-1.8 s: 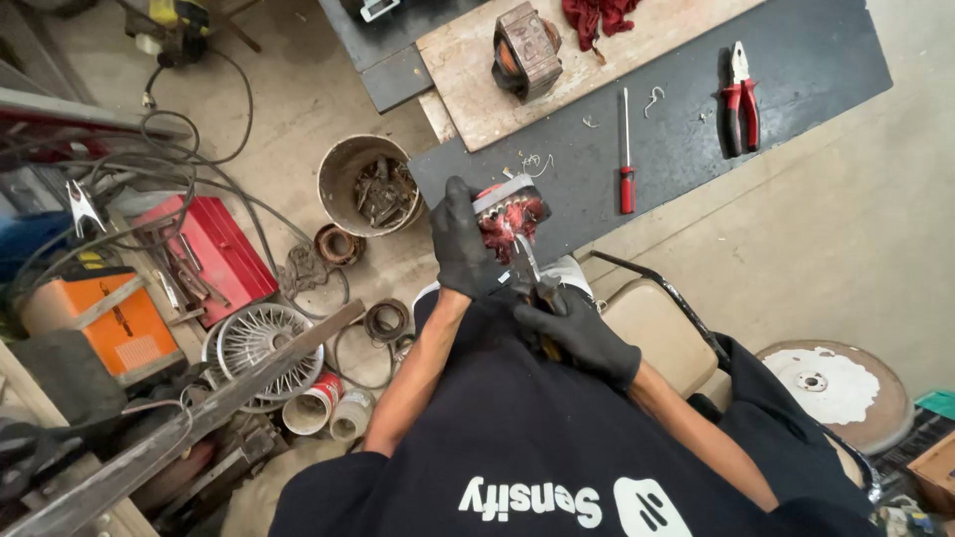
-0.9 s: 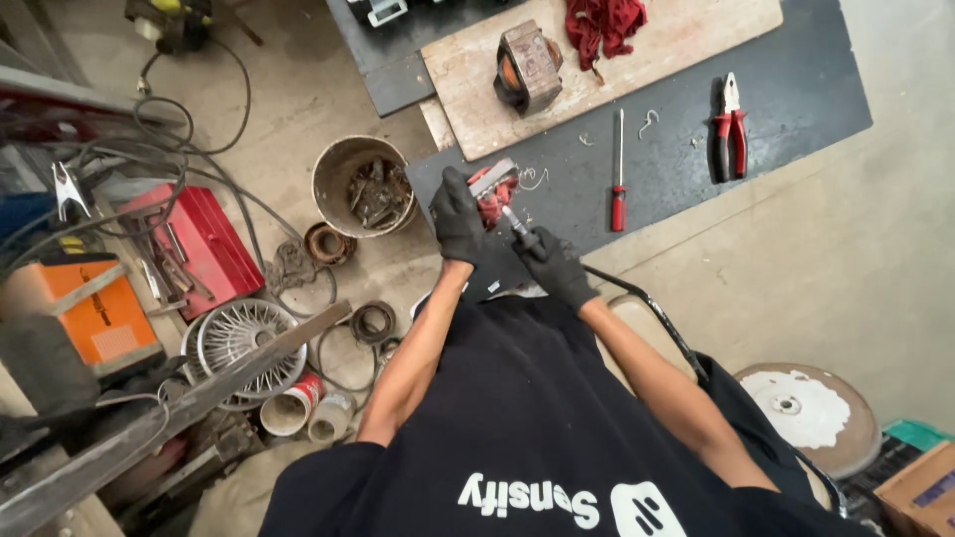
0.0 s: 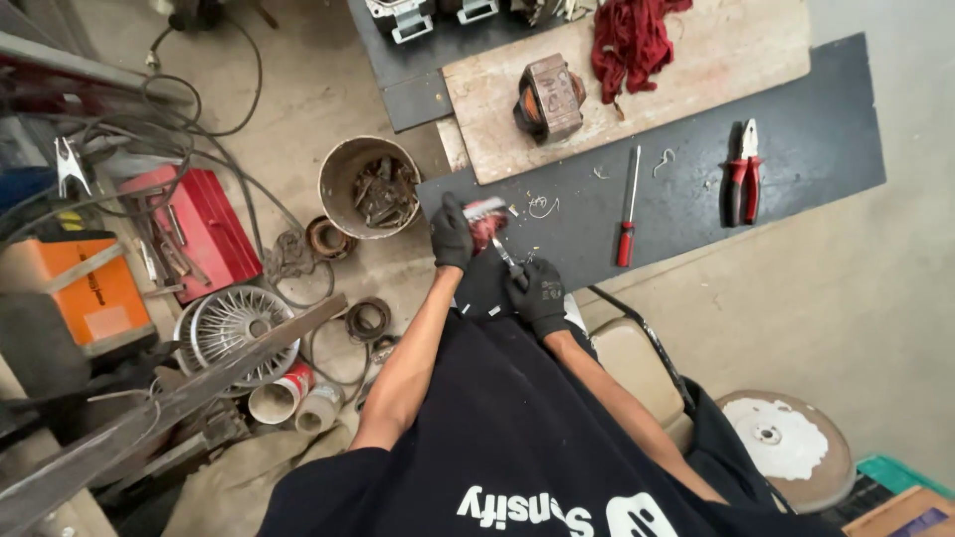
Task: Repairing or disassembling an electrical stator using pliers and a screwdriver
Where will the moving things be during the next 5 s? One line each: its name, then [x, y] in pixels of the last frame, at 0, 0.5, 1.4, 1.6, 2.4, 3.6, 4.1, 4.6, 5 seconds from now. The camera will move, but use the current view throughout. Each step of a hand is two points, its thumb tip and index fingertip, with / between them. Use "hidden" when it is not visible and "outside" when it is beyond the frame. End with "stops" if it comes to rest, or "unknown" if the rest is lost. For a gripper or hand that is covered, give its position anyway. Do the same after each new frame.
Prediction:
square stator with red windings: [485, 219] [460, 232] [534, 285] [544, 275] [521, 224] stops
dark-handled cutting pliers: [510, 263] [555, 230] [565, 230] stops
left hand: [447, 196]/[467, 206] [423, 200]/[438, 202] [510, 250]/[530, 251] [549, 248]/[546, 243] [497, 190]/[485, 190] [476, 176]/[488, 177] [483, 198]/[471, 187] [521, 218]/[514, 196] [517, 206]/[511, 201]
right hand: [504, 279]/[519, 272] [546, 242]/[577, 231] [554, 289]/[549, 259] [562, 272]/[559, 243] outside outside [668, 82]/[658, 80] [525, 213]/[522, 191] [526, 209]/[527, 198]

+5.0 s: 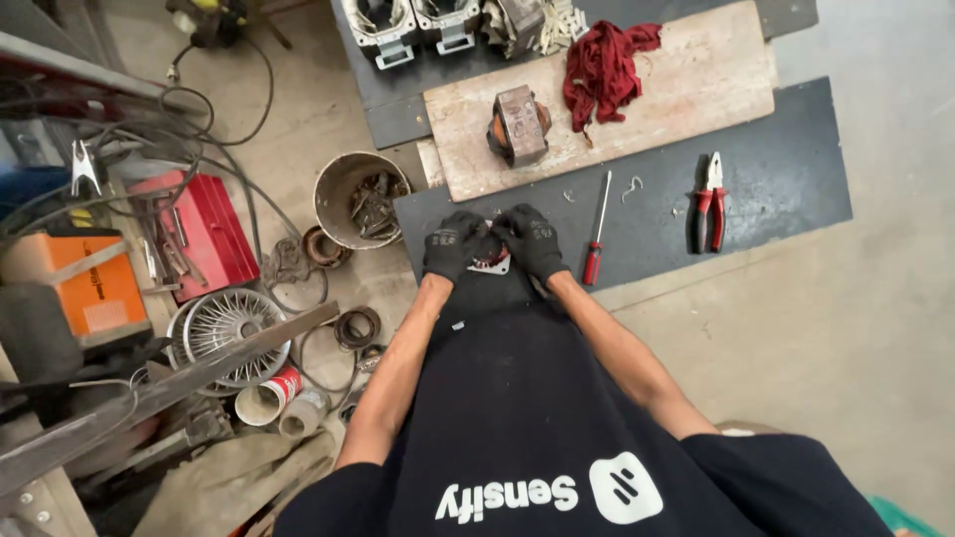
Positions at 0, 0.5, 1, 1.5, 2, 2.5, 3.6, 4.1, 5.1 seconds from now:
square stator with red windings: [489, 249] [488, 247] [485, 247] [484, 247] [488, 245] [495, 234] [481, 238] [483, 251] [456, 266]
red copper winding bundle: hidden hidden hidden hidden hidden hidden hidden [499, 238] outside
left hand: [487, 227]/[483, 222] [486, 235]/[483, 214] [492, 222]/[484, 215] [407, 209]/[428, 227] [515, 285]/[505, 247] [514, 263]/[501, 240] [500, 247]/[496, 241] [489, 251]/[486, 235] [445, 268]/[444, 238]
right hand: [494, 230]/[497, 219] [489, 234]/[492, 215] [487, 234]/[493, 213] [539, 228]/[550, 210] [594, 234]/[619, 228] [584, 258]/[586, 246] [494, 241]/[504, 224] [502, 248]/[504, 224] outside

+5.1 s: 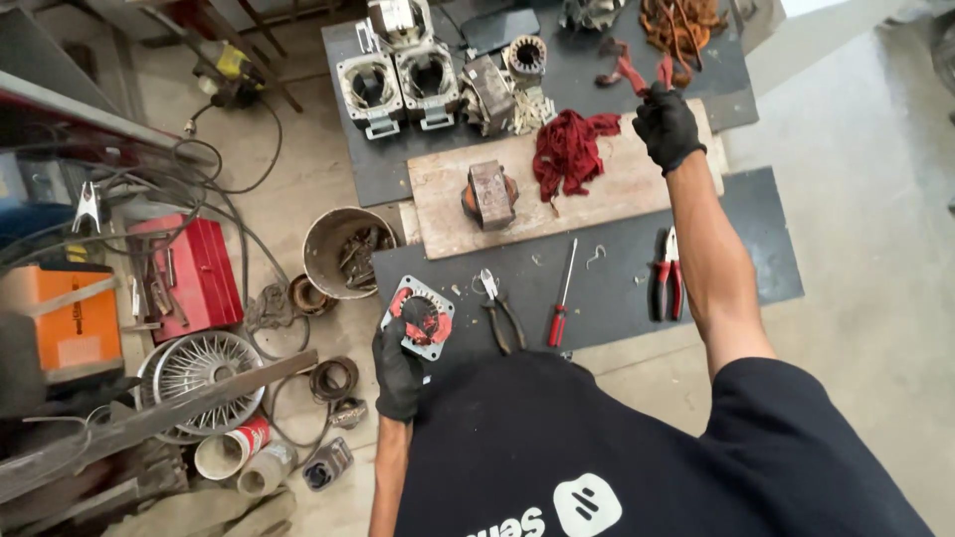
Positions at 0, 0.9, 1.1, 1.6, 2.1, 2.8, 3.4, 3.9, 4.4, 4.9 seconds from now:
square stator with red windings: [418, 318] [463, 286] stops
red copper winding bundle: [645, 81] [524, 235] [506, 259] [497, 276] hidden hidden [474, 302] [458, 312] [478, 322] [495, 330]
left hand: [401, 318]/[406, 290] [488, 305]/[473, 270] [494, 287]/[491, 264] [480, 311]/[487, 313] [477, 339]/[451, 343] [475, 318]/[457, 282] [438, 322]/[432, 312] [452, 332]/[441, 327] [376, 308]/[405, 312] [495, 338]/[492, 311]
right hand: [654, 83]/[658, 96] [538, 236]/[545, 246] [496, 265]/[506, 277] [491, 277]/[484, 285] [522, 258]/[513, 300] [498, 278]/[467, 312] [534, 265]/[484, 240] [446, 327]/[444, 305] [449, 382]/[454, 381] [493, 345]/[486, 341]

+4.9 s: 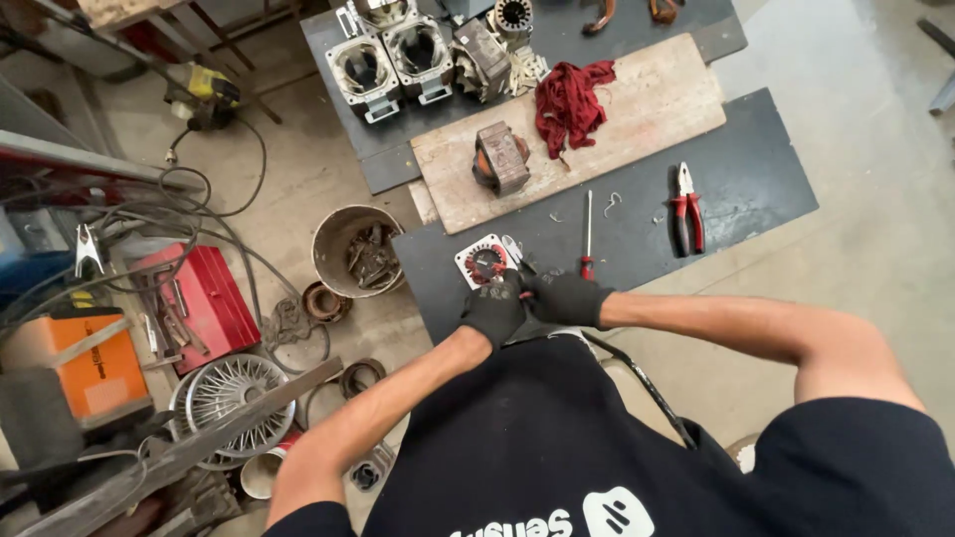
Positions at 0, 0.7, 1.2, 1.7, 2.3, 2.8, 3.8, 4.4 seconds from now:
red copper winding bundle: [527, 295] [613, 243] [620, 197] stops
orange copper wire strand: hidden hidden hidden outside outside outside [641, 196] [637, 197]
left hand: [530, 301]/[522, 276] [650, 199]/[636, 211] [627, 172]/[610, 163] [626, 169]/[593, 168] [584, 180]/[573, 192] [582, 178]/[573, 193] [615, 203]/[605, 192] [634, 216]/[611, 199]
right hand: [533, 305]/[525, 302] [637, 228]/[646, 215] [680, 151]/[665, 138] outside outside outside [675, 175]/[667, 159] [653, 178]/[644, 165]

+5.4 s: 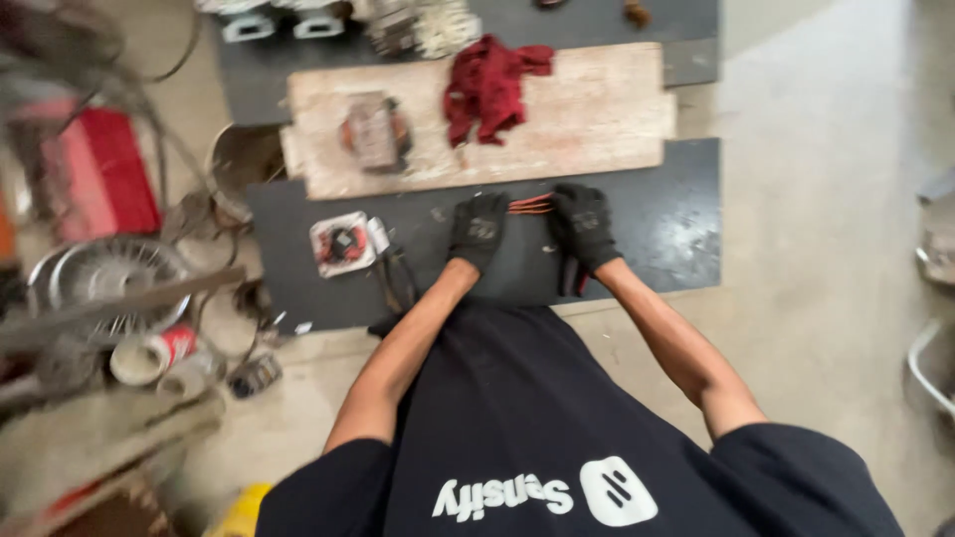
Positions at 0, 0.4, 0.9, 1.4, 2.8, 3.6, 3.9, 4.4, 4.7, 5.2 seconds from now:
square stator with red windings: [343, 243] [343, 243] [341, 236] [318, 244] [328, 279] [333, 333] [329, 312] [298, 275] [331, 241] [327, 247]
red copper winding bundle: hidden hidden hidden hidden [319, 281] [318, 328] [337, 295] [409, 260] [409, 274] [387, 302]
left hand: [503, 215]/[506, 202] [424, 249]/[400, 224] [367, 231]/[353, 240] [317, 248]/[320, 243] [281, 269]/[293, 278] [337, 344]/[329, 295] [308, 300]/[298, 282] [295, 260]/[255, 239] [346, 255]/[291, 208] [365, 298]/[362, 238]
right hand: [549, 206]/[550, 193] [494, 245]/[492, 231] [376, 281]/[378, 265] [334, 281]/[350, 255] [323, 303]/[342, 283] [318, 338]/[332, 359] [353, 293]/[352, 314] [441, 237]/[432, 253] [430, 252]/[423, 265] [396, 290]/[390, 304]

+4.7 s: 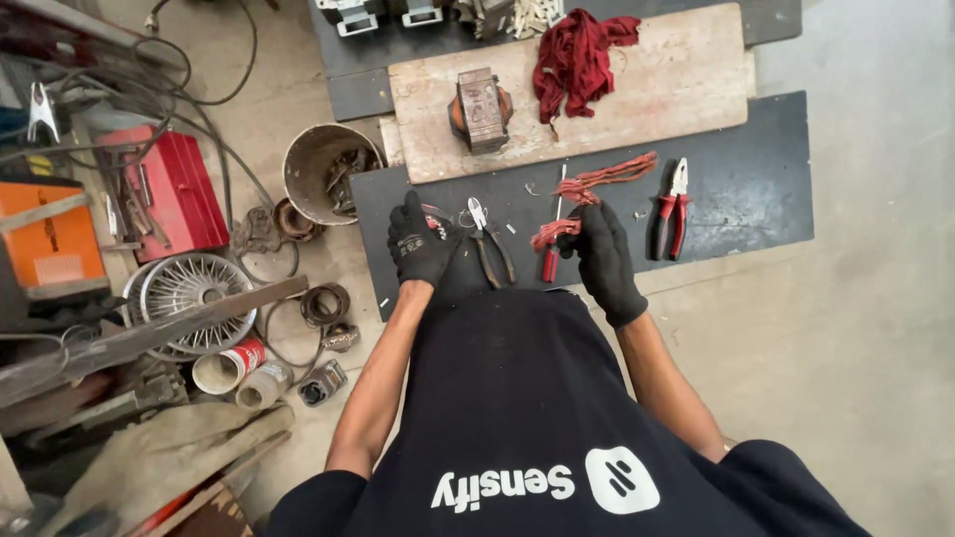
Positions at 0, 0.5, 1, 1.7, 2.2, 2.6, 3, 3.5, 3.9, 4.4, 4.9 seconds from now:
red copper winding bundle: [612, 170] [612, 170] [612, 170] [612, 170] [612, 170] [608, 172] [613, 194] [621, 231] [577, 287] [558, 291] [535, 297]
red copper winding bundle: [561, 228] [550, 253] [522, 263] [548, 270] [608, 182] [604, 182] hidden hidden hidden hidden hidden
left hand: [463, 234]/[408, 194] [517, 257]/[503, 203] [523, 278]/[535, 251] [542, 272]/[548, 258] [591, 190]/[589, 182] [596, 190]/[587, 175] [593, 193]/[588, 179] [540, 226]/[541, 187] [530, 259]/[536, 236] [550, 224]/[523, 195] [502, 257]/[526, 238]
right hand: [585, 202]/[572, 219] [562, 239]/[550, 257] [501, 267]/[492, 238] [561, 280]/[575, 286] [627, 185]/[627, 169] [619, 179]/[618, 169] [610, 192]/[611, 157] [592, 237]/[607, 236] [547, 300]/[561, 288] [526, 213]/[532, 212] [515, 280]/[536, 269]

